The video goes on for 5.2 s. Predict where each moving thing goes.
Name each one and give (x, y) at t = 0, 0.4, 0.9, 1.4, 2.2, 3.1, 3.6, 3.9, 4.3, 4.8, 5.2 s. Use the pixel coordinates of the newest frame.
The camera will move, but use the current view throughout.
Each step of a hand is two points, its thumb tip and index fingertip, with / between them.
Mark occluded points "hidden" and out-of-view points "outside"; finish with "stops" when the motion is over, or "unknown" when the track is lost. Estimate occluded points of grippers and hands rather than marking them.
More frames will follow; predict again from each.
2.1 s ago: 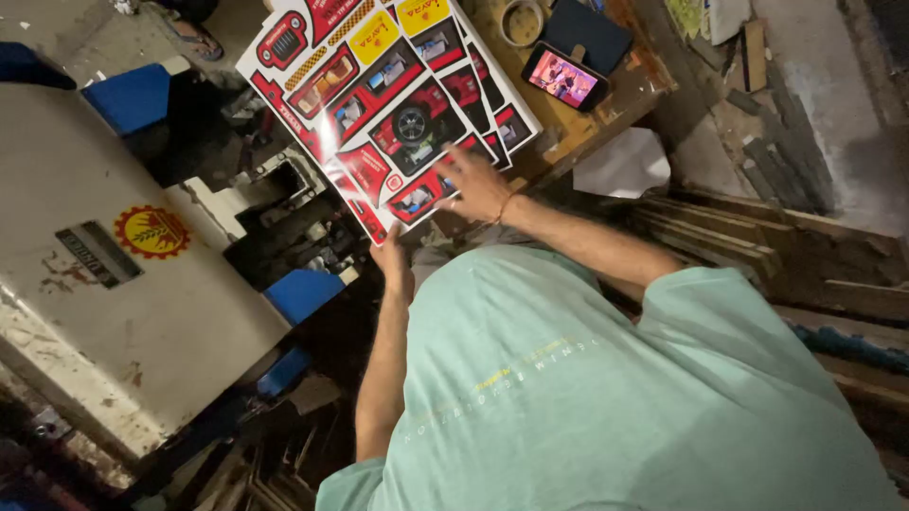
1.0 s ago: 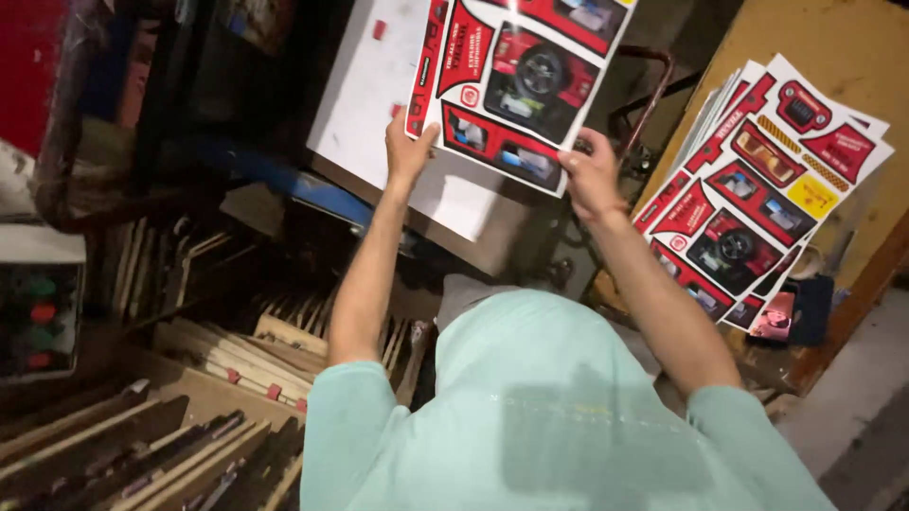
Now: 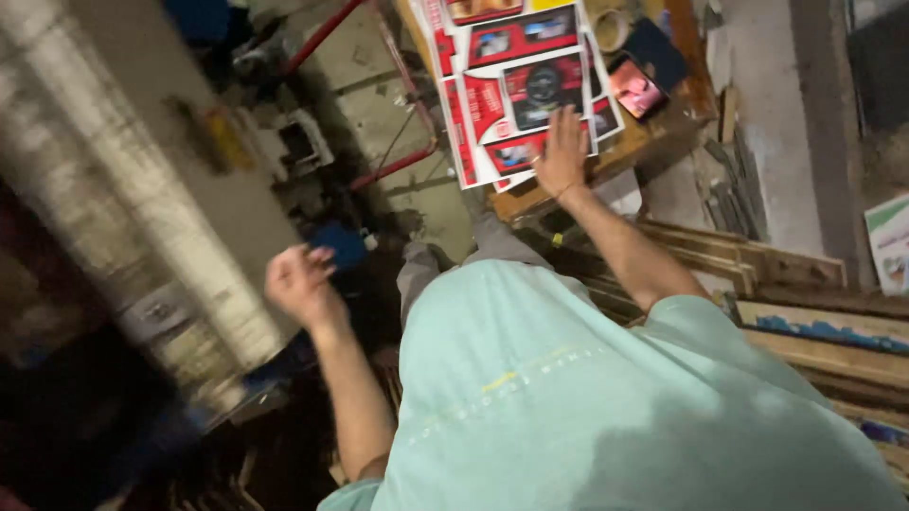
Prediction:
red car sticker sheet: (518, 43) (455, 53) (433, 74) (188, 151) outside outside outside outside outside hidden hidden
red car sticker sheet: hidden (567, 63) (567, 63) (567, 63) (567, 63) (433, 40) (297, 159) (89, 206) (115, 180) (43, 175) (43, 175)
left hand: (294, 248)/(300, 248) (436, 180)/(427, 180) (422, 160)/(406, 150) (176, 286)/(167, 282) (88, 340)/(79, 350) (480, 155)/(469, 143) (309, 217)/(277, 192) (175, 283)/(165, 282) (186, 251)/(182, 259) (195, 304)/(176, 303) (451, 195)/(443, 181)
right hand: (530, 138)/(566, 102) (505, 168)/(521, 125) (521, 151)/(530, 124) (301, 201)/(278, 163) (248, 137)/(250, 129) (461, 132)/(459, 128) (434, 172)/(411, 149) (270, 204)/(256, 177) (280, 176)/(266, 161) (466, 166)/(489, 153) (472, 156)/(481, 150)

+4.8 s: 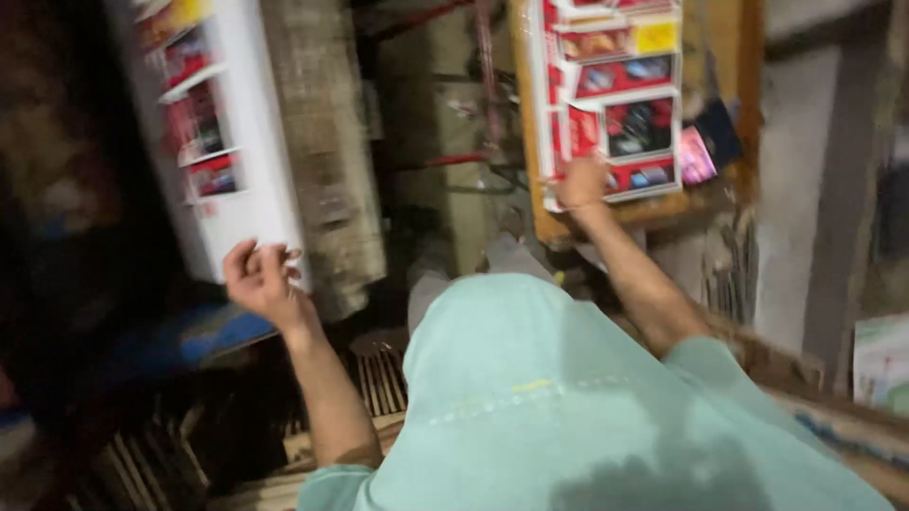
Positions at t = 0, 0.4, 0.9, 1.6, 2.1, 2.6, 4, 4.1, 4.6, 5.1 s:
red car sticker sheet: (618, 78) (618, 78) (576, 74) (280, 96) (259, 80) hidden (147, 165) (147, 165) hidden hidden
red car sticker sheet: hidden hidden hidden (595, 61) (595, 61) (595, 61) (316, 74) (284, 74) (268, 75) hidden
left hand: (281, 242)/(262, 236) (529, 205)/(524, 191) (575, 160)/(567, 154) (270, 219)/(262, 219) (259, 200)/(254, 204) (305, 221)/(301, 219) (281, 217)/(273, 213) (259, 209)/(249, 210) (248, 205)/(243, 208) (316, 223)/(307, 216)
right hand: (541, 184)/(566, 178) (548, 177)/(558, 173) (629, 160)/(648, 141) (389, 171)/(385, 144) (367, 146)/(353, 130) (546, 182)/(571, 167) (425, 155)/(413, 119) (380, 148)/(375, 121) (357, 140)/(342, 126) (536, 184)/(565, 174)

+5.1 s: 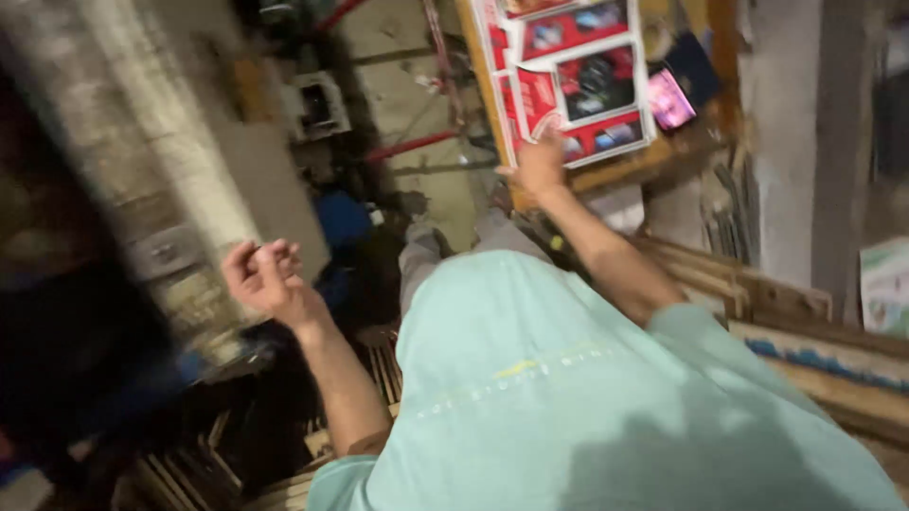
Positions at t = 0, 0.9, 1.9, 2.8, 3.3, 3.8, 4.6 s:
red car sticker sheet: (568, 35) (516, 57) (247, 98) hidden hidden (97, 217) hidden
red car sticker sheet: hidden (574, 62) (574, 62) (574, 62) (504, 43) (263, 102) (210, 80)
left hand: (259, 253)/(250, 247) (521, 144)/(515, 138) (238, 208)/(230, 213) (524, 189)/(524, 171) (515, 144)/(507, 134) (242, 236)/(234, 231) (215, 210)/(200, 213)
right hand: (500, 175)/(529, 160) (585, 149)/(572, 130) (345, 157)/(324, 140) (527, 162)/(538, 154) (577, 132)/(571, 118) (382, 167)/(368, 134) (372, 123)/(366, 110)

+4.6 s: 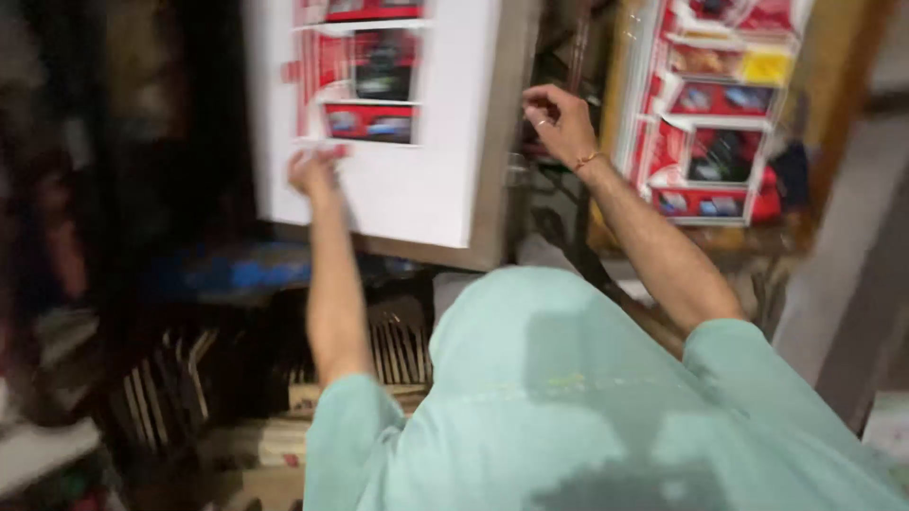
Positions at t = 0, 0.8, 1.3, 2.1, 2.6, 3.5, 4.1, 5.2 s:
red car sticker sheet: (717, 99) (717, 99) (674, 82) (370, 61) (329, 31) (329, 31) (329, 31) hidden
red car sticker sheet: hidden hidden (679, 102) (679, 102) (679, 102) (689, 101) (501, 65) (362, 51)
left hand: (318, 149)/(302, 147) (633, 230)/(631, 216) (636, 164)/(631, 150) (337, 161)/(327, 162) (332, 195)/(314, 188) (659, 190)/(651, 182) (447, 177)/(437, 166) (412, 211)/(393, 201)
right hand: (529, 115)/(526, 101) (623, 194)/(631, 189) (675, 178)/(661, 159) (455, 125)/(452, 101) (608, 136)/(611, 128) (694, 189)/(706, 176) (588, 156)/(578, 121) (627, 205)/(647, 200)

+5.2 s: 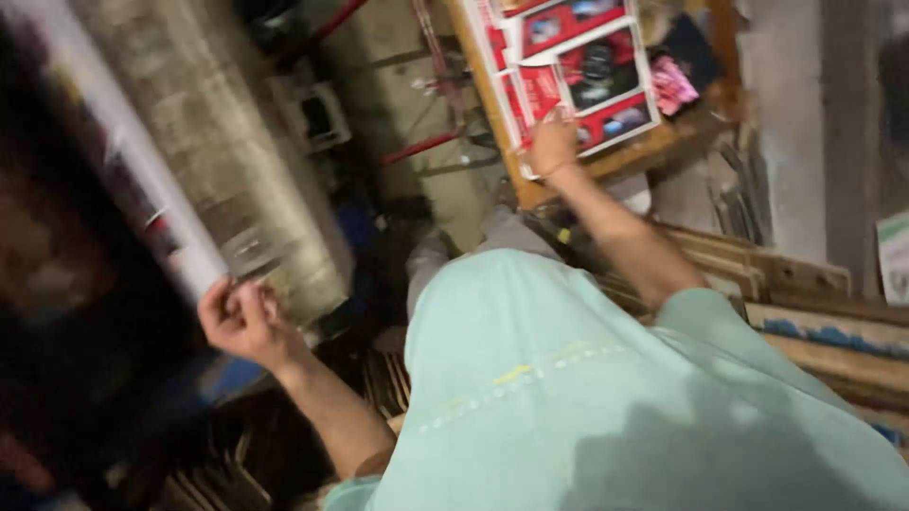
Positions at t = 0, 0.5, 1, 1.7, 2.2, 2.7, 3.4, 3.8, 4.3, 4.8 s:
red car sticker sheet: (568, 31) (568, 31) (540, 38) (208, 109) (167, 103) (167, 103) (167, 103) (167, 103) hidden hidden
red car sticker sheet: hidden hidden (566, 44) (566, 44) (566, 44) (566, 44) (491, 30) (299, 98) (174, 134) (112, 116)
left hand: (258, 273)/(235, 272) (542, 186)/(538, 172) (524, 142)/(510, 130) (230, 217)/(221, 221) (217, 234)/(200, 238) (338, 203)/(328, 198) (503, 134)/(492, 126) (292, 227)/(277, 216) (201, 239)/(195, 245) (203, 267)/(186, 270)
right hand: (517, 156)/(537, 142) (523, 154)/(530, 150) (589, 131)/(573, 111) (326, 145)/(316, 120) (355, 113)/(347, 101) (500, 150)/(510, 141) (567, 119)/(574, 99) (432, 155)/(411, 130) (299, 160)/(284, 139) (444, 118)/(450, 108)

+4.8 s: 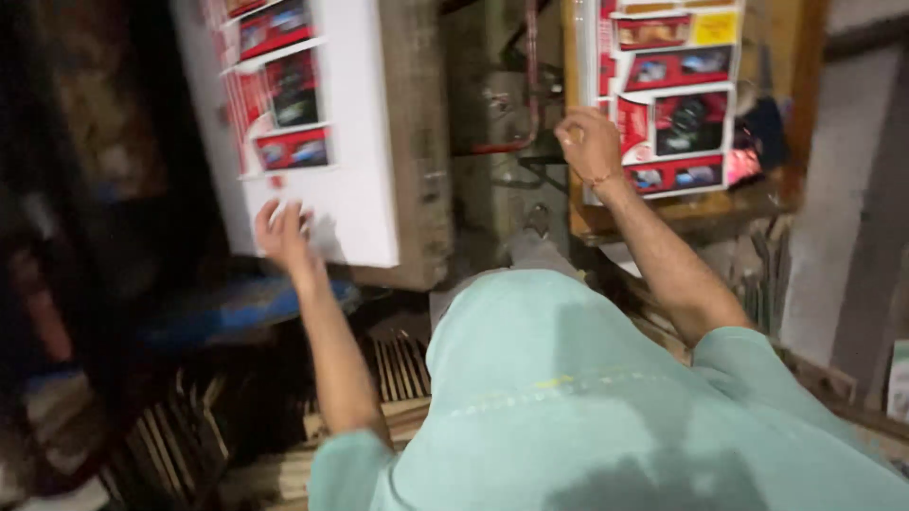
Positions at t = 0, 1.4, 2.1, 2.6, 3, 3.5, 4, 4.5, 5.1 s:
red car sticker sheet: (670, 71) (479, 69) (277, 69) (246, 48) (246, 48) (246, 48) (246, 48) hidden hidden
red car sticker sheet: hidden (632, 79) (632, 79) (632, 79) (632, 79) (632, 79) (632, 79) (659, 103) (631, 98)
left hand: (294, 203)/(275, 202) (428, 171)/(416, 163) (279, 169)/(269, 175) (307, 221)/(288, 211) (571, 208)/(565, 191) (575, 213)/(572, 200) (541, 225)/(532, 210) (588, 234)/(587, 218) (589, 212)/(571, 195)
right hand: (561, 136)/(568, 130) (553, 155)/(537, 131) (396, 130)/(383, 116) (586, 180)/(604, 178) (579, 195)/(587, 195) (565, 194)/(579, 186) (540, 206)/(578, 175) (585, 187)/(605, 186) (643, 163)/(632, 171)

